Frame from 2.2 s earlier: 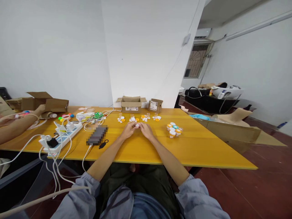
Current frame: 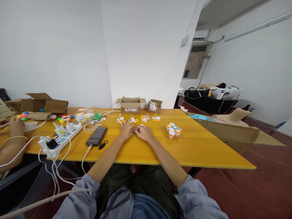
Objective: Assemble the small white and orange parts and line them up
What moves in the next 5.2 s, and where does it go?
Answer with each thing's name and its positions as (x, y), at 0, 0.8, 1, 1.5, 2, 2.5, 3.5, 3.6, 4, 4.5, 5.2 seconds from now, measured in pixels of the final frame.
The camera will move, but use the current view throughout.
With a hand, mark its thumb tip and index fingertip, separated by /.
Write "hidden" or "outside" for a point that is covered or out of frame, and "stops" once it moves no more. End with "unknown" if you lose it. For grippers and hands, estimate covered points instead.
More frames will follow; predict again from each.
white round lid: hidden (142, 126) (142, 126) (139, 125) (136, 126) stops
right hand: (134, 131)/(135, 131) (140, 127)/(138, 124) (140, 129)/(138, 126) (138, 127)/(137, 125) (133, 128)/(135, 128) stops

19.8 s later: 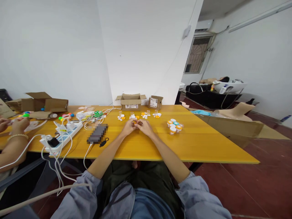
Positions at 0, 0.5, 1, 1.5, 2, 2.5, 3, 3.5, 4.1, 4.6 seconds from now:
left hand: (139, 127)/(138, 122) (140, 126)/(137, 122) (138, 125)/(135, 122) (135, 121)/(134, 121) (132, 120)/(129, 120) (133, 120)/(131, 120) (137, 122)/(135, 122) stops

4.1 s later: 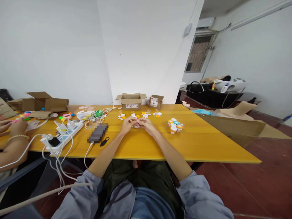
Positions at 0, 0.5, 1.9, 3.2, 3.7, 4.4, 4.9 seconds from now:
left hand: (139, 121)/(137, 122) (138, 121)/(137, 122) (138, 129)/(140, 130) (131, 123)/(135, 122) (131, 123)/(134, 121) (133, 120)/(134, 120) (134, 118)/(134, 121)
right hand: (136, 122)/(137, 122) (135, 122)/(137, 122) (135, 121)/(140, 122) (136, 127)/(135, 128) (137, 124)/(136, 125) (138, 123)/(135, 123) (135, 124)/(133, 123)

